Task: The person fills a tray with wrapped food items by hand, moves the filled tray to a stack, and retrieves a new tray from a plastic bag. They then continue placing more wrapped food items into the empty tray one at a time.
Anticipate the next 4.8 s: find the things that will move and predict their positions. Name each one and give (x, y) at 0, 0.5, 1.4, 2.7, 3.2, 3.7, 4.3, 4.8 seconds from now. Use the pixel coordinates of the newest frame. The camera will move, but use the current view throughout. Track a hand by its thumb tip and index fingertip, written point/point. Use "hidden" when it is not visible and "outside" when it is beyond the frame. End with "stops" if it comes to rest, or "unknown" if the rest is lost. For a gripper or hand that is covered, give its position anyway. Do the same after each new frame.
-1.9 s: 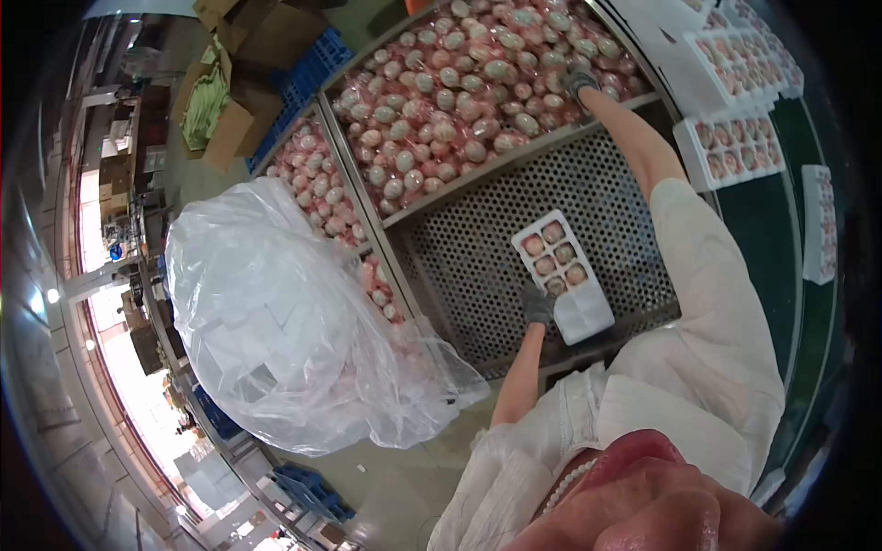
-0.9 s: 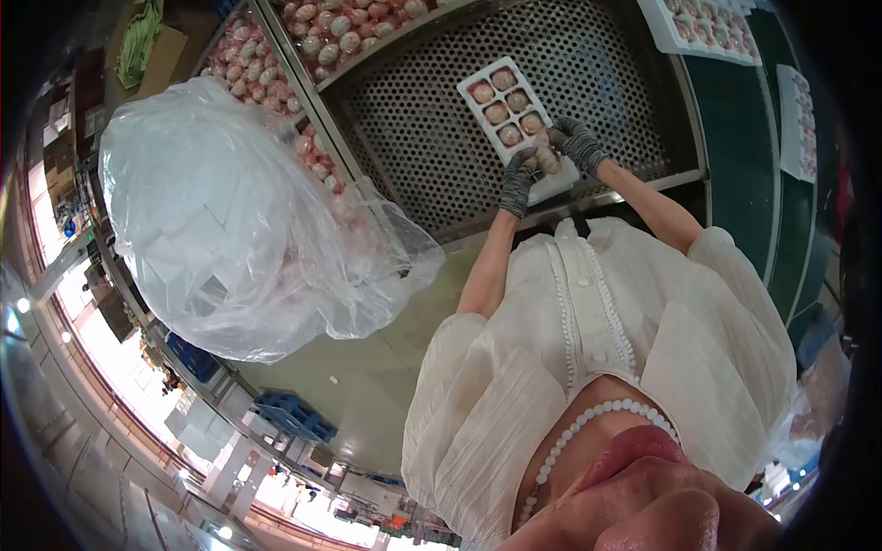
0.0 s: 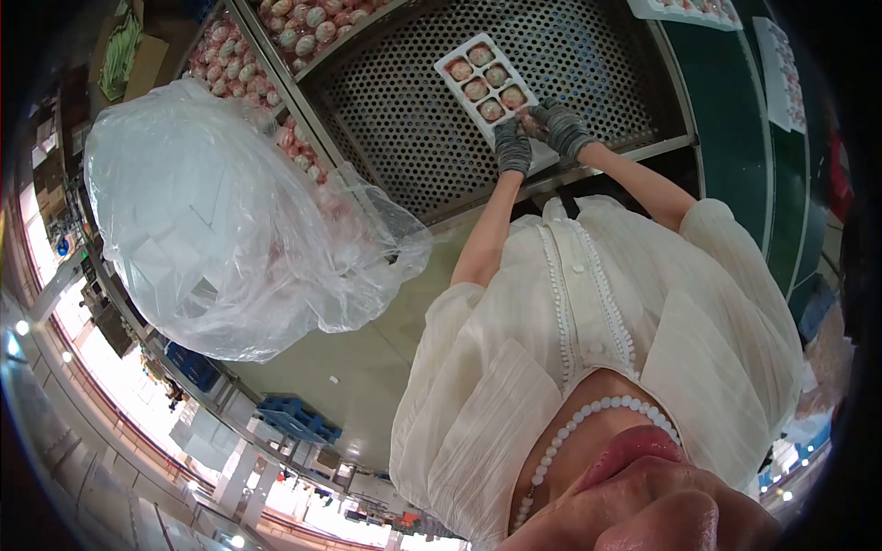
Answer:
plastic-wrapped egg: (532, 125) (527, 120) (517, 109) stops
left hand: (516, 127)/(515, 118) (523, 139)/(517, 123) (527, 136)/(517, 122) (508, 127)/(509, 123) (492, 124)/(495, 124) (488, 139)/(484, 130) stops
right hand: (531, 126)/(535, 114) (524, 120)/(524, 112) (455, 21)/(448, 9) (507, 118)/(506, 107) (516, 148)/(509, 124) (500, 136)/(512, 125) (505, 141)/(498, 119) (494, 122)/(498, 114)

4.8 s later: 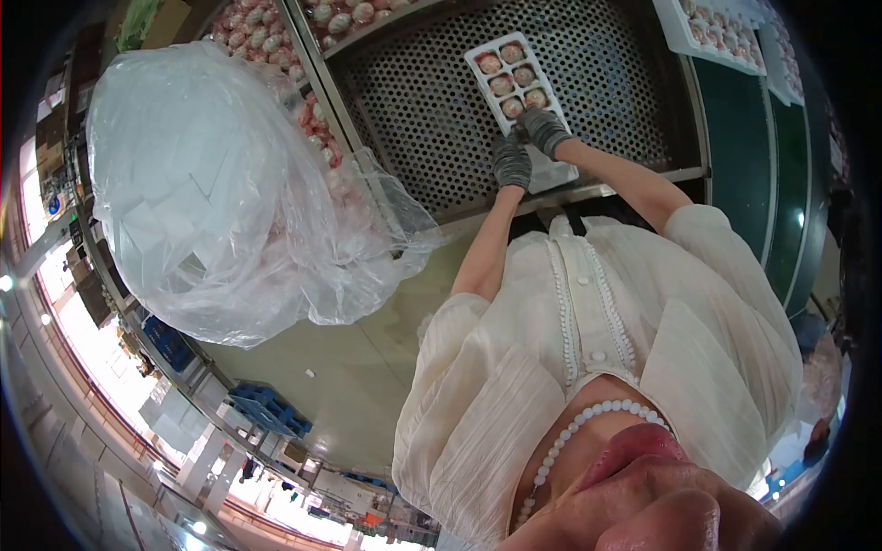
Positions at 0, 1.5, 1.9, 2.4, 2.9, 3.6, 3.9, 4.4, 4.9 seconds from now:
plastic-wrapped egg: hidden outside (539, 73) (563, 147) (559, 145) (555, 145) (556, 129) stops
plastic-wrapped egg: hidden hidden hidden hidden hidden hidden hidden outside (446, 4)
left hand: (518, 146)/(513, 131) (525, 135)/(499, 132) (519, 99)/(507, 87) (546, 153)/(544, 149) (557, 161)/(553, 145) (549, 155)/(547, 149) (550, 140)/(546, 132) (545, 156)/(540, 139) (486, 108)/(496, 99)
right hand: (521, 129)/(526, 122) outside (549, 73)/(539, 72) (565, 159)/(571, 138) (565, 157)/(563, 141) (557, 145)/(556, 142) (519, 62)/(521, 61) outside (492, 1)/outside

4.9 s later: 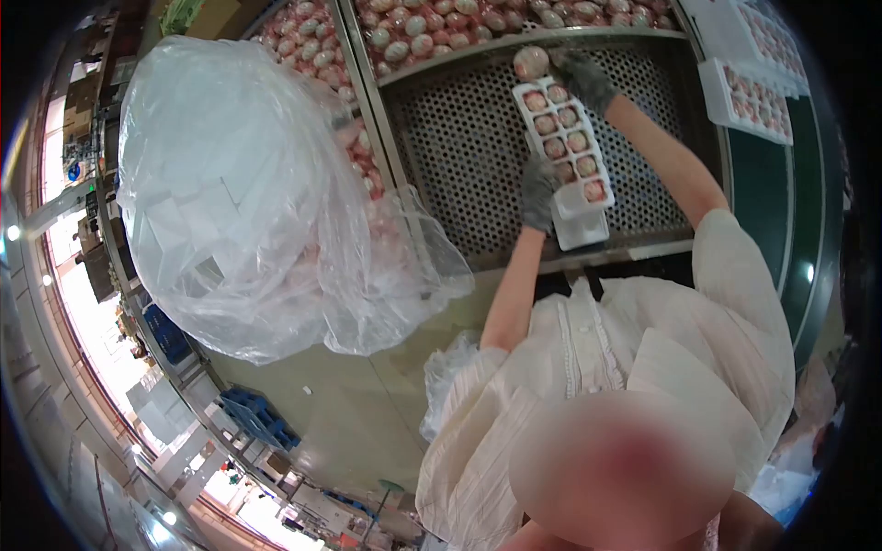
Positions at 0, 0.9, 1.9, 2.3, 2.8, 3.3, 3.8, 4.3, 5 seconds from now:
white foam egg tray: (562, 145) (562, 145) (564, 149) (565, 147) (576, 181) (574, 163) (567, 142) (678, 180) (784, 118)
plastic-wrapped egg: (531, 63) (572, 202) (573, 201) (579, 215) stops
left hand: (537, 165)/(547, 156) (559, 205)/(553, 202) (568, 213)/(563, 197) (562, 189)/(550, 179) (569, 226)/(557, 210) (566, 177)/(554, 163) (553, 164)/(552, 162) (646, 204)/(635, 178) (759, 77)/(753, 70)
right hand: (558, 58)/(550, 54) (574, 208)/(580, 193) (572, 201)/(573, 199) (601, 172)/(605, 162) (599, 211)/(610, 196) (589, 172)/(599, 159) (589, 154)/(594, 150) (691, 222)/(692, 210) (782, 150)/(775, 138)

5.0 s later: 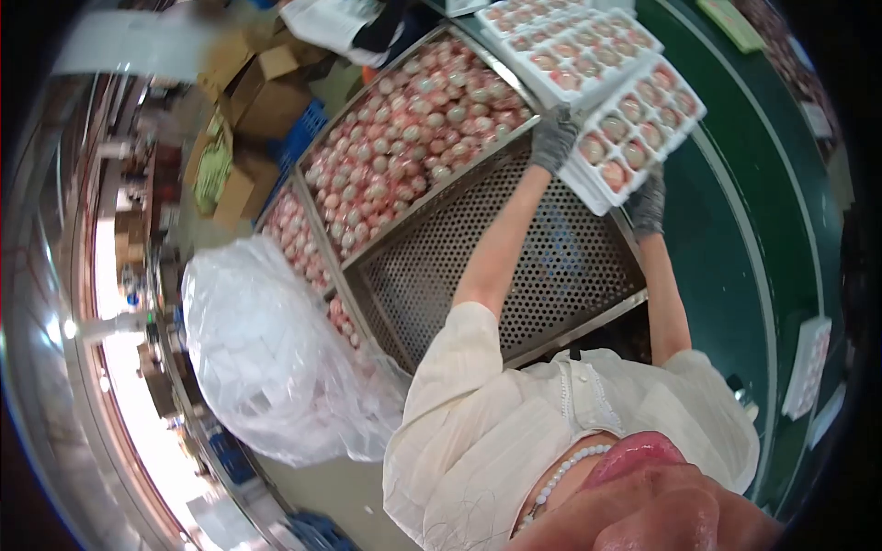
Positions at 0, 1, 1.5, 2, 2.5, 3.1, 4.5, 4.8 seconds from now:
white foam egg tray: (637, 127) (606, 114) stops
white foam egg tray: hidden hidden (249, 380) (223, 368) (304, 338) (429, 287) (464, 280) (453, 293)
left hand: (574, 119)/(571, 114) (379, 336)/(377, 332) (251, 372)/(256, 380) (219, 377)/(224, 370) (357, 384)/(334, 391) (469, 317)/(457, 311) (465, 318)/(467, 317) (448, 307)/(449, 304)
right hand: (647, 164)/(639, 157) (579, 216)/(577, 210) (418, 300)/(419, 306) (451, 279)/(450, 288) (336, 348)/(332, 328) (479, 290)/(486, 288) (477, 312)/(490, 283) (481, 311)/(489, 285)

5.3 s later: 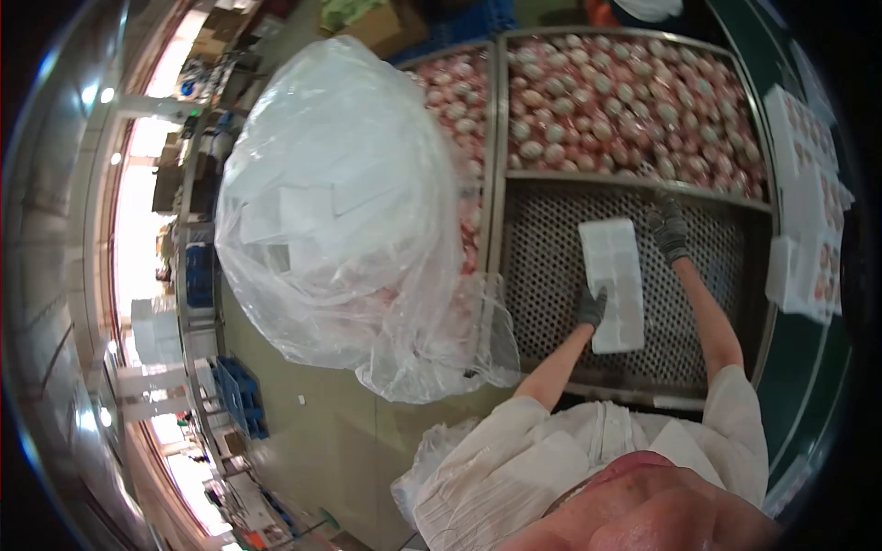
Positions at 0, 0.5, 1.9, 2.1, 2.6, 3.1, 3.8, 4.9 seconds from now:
white foam egg tray: (612, 284) (614, 289) (639, 291) (639, 291) (639, 291) (641, 294) (641, 293) (660, 295)
plastic-wrapped egg: hidden (645, 126) (637, 300) (644, 287) (655, 253) (655, 253) (658, 251) hidden
left hand: (602, 289)/(587, 282) (599, 293)/(590, 297) (630, 283)/(628, 290) (639, 269)/(636, 275) (647, 253)/(648, 247) (645, 265)/(650, 251) (644, 270)/(646, 259) (680, 231)/(681, 226)
right hand: (651, 217)/(657, 195) (640, 132)/(645, 117) (644, 316)/(656, 295) (644, 304)/(656, 279) (663, 257)/(667, 251) (654, 255)/(660, 254) (660, 260)/(663, 256) (681, 261)/(683, 245)

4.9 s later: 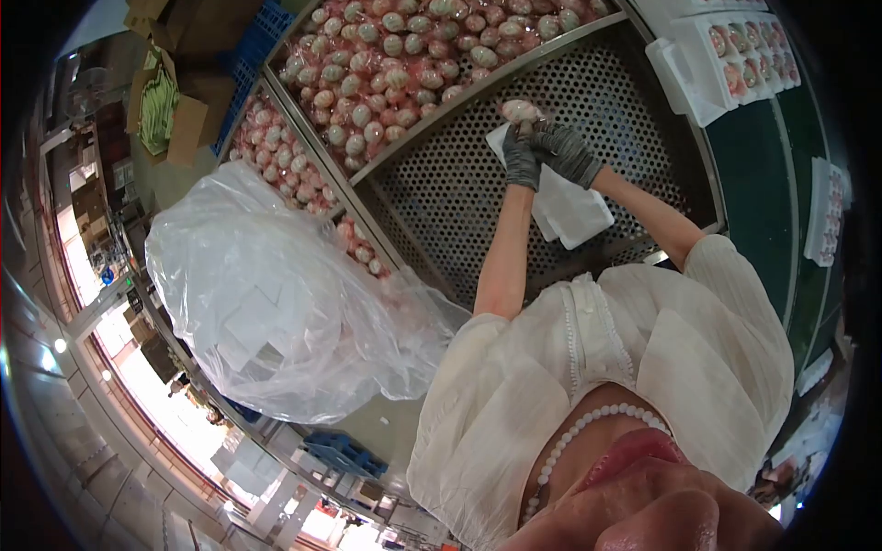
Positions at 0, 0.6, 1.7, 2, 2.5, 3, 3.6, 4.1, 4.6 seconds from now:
plastic-wrapped egg: (521, 112) (514, 140) (509, 144) (511, 142) stops
plastic-wrapped egg: hidden hidden hidden hidden hidden (512, 15) (557, 140) (555, 151) (553, 147)
left hand: (523, 122)/(523, 114) (498, 152)/(500, 148) (512, 167)/(496, 153) (509, 161)/(502, 152) (519, 143)/(503, 156) (518, 143)/(492, 147) (547, 157)/(541, 149) (540, 151)/(536, 145) (547, 156)/(544, 149)
right hand: (541, 154)/(531, 138) (518, 146)/(520, 132) (510, 150)/(512, 145) (515, 148)/(516, 145) (514, 33)/(509, 20) (510, 26)/(509, 26) (564, 149)/(561, 129) (561, 160)/(563, 136) (559, 159)/(555, 140)

